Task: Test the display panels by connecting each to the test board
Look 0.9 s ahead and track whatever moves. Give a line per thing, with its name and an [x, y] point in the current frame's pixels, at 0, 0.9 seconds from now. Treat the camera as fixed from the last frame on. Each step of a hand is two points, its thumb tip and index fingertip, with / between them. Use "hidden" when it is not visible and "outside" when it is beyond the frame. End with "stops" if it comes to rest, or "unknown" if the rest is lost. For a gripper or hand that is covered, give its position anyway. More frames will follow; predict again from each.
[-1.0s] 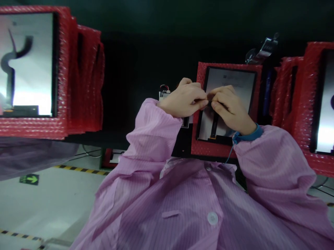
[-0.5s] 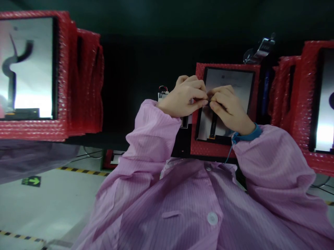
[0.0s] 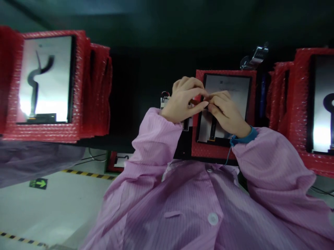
display panel with black ribbon cable: [223, 110] [229, 114]
orange flex cable: [194, 102] [186, 94]
left hand: [206, 101]/[202, 99] [186, 129]/[190, 118]
right hand: [209, 105]/[207, 111] [254, 102]/[247, 97]

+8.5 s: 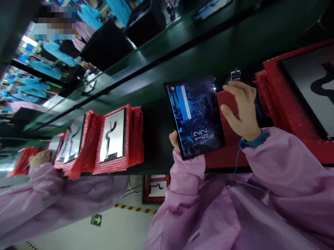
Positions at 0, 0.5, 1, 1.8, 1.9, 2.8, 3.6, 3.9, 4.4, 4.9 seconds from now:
display panel with black ribbon cable: hidden hidden [221, 125] [218, 125] [219, 125] [230, 123] [226, 122] stops
orange flex cable: hidden hidden [187, 109] [187, 109] [187, 109] [187, 109] [197, 120] [199, 126] [200, 125] [183, 107]
right hand: [221, 108]/[222, 88] [231, 97]/[229, 82] [225, 107]/[210, 105] [223, 108]/[208, 104] [224, 107]/[208, 103] [247, 124]/[245, 120] [205, 122]/[206, 125] [205, 125]/[205, 127] [204, 124]/[204, 127] [215, 104]/[211, 111]

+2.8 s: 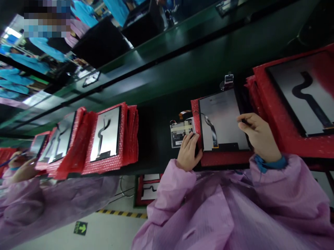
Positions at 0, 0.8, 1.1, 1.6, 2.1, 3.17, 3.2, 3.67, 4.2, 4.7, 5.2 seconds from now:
display panel with black ribbon cable: [223, 122] [220, 121] [220, 122] [220, 122] [220, 121] [220, 121] [220, 121] [220, 120] [220, 120] [211, 127] [151, 135]
red bubble wrap sleeve: [222, 130] [222, 130] [222, 130] [222, 130] [222, 130] [220, 127] [220, 127] [219, 127] [221, 125] [212, 131] [152, 140]
orange flex cable: [184, 113] [192, 120] [193, 125] [195, 125] [180, 107] stops
left hand: [200, 148]/[200, 135] [194, 120]/[195, 122] [195, 124]/[197, 127] [195, 123]/[198, 125] [171, 116]/[165, 104] [218, 150]/[215, 134] [218, 151]/[215, 134] [219, 151]/[216, 135] [219, 152]/[217, 137] [193, 144]/[191, 143] [138, 146]/[136, 148]
right hand: [239, 123]/[237, 119] [200, 121]/[201, 124] [201, 124]/[200, 126] [200, 123]/[199, 126] [210, 103]/[206, 111] [234, 86]/[231, 88] [234, 86]/[231, 88] [233, 90]/[231, 92] [232, 86]/[240, 77] [229, 89]/[237, 79] [207, 112]/[207, 105]

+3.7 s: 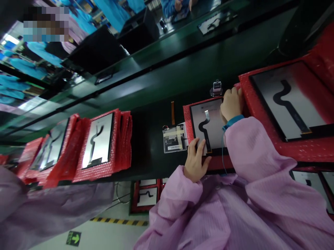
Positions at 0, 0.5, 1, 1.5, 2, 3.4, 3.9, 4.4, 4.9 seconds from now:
display panel with black ribbon cable: [209, 126] [210, 125] [201, 132] [143, 141] [145, 138] stops
red bubble wrap sleeve: [209, 132] [210, 130] [201, 136] [145, 145] [145, 142] stops
display panel with black ribbon cable: [291, 101] [291, 101] [291, 101] [291, 101] [291, 101] [221, 134] [217, 128] [217, 128] [221, 129]
red bubble wrap sleeve: [290, 106] [290, 106] [290, 106] [290, 106] [290, 106] [221, 140] [217, 134] stops
orange flex cable: [173, 112] [173, 112] [173, 112] [173, 112] [173, 112] [173, 112] [173, 112] [171, 106] [166, 107]
left hand: [209, 156]/[205, 140] [208, 157]/[206, 142] [182, 149]/[181, 148] [130, 152]/[128, 154] [144, 151]/[134, 145] [205, 145]/[202, 140] [207, 153]/[205, 140] [179, 116]/[175, 111] [172, 111]/[165, 104]
right hand: [221, 96]/[220, 98] [219, 93]/[226, 85] [213, 97]/[222, 87] [197, 118]/[197, 111] [236, 148]/[237, 135] [248, 148]/[247, 137] [241, 146]/[239, 133] [206, 113]/[202, 108] [204, 134]/[204, 111]

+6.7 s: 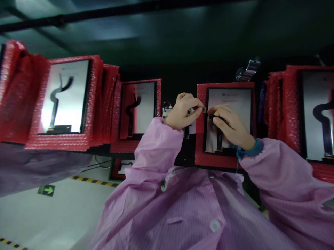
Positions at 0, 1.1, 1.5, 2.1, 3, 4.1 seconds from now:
orange flex cable: [195, 109] [197, 112] [197, 112] [197, 113] [197, 113] [187, 108]
left hand: [200, 108]/[201, 113] [201, 113]/[201, 118] [201, 112]/[201, 118] [204, 113]/[201, 118] [205, 116]/[202, 118] [188, 137]/[188, 125]
right hand: [213, 117]/[215, 123] [210, 117]/[210, 123] [209, 117]/[208, 122] [208, 118]/[206, 121] [207, 119]/[203, 120] [228, 107]/[222, 102]

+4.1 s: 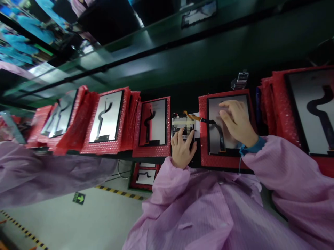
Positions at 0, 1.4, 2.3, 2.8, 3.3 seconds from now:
display panel with black ribbon cable: [230, 126] hidden hidden [207, 114] [204, 113]
right hand: [222, 111]/[218, 108] [201, 156]/[206, 132] [206, 143]/[212, 124] [186, 138]/[196, 96] [202, 140]/[197, 124]

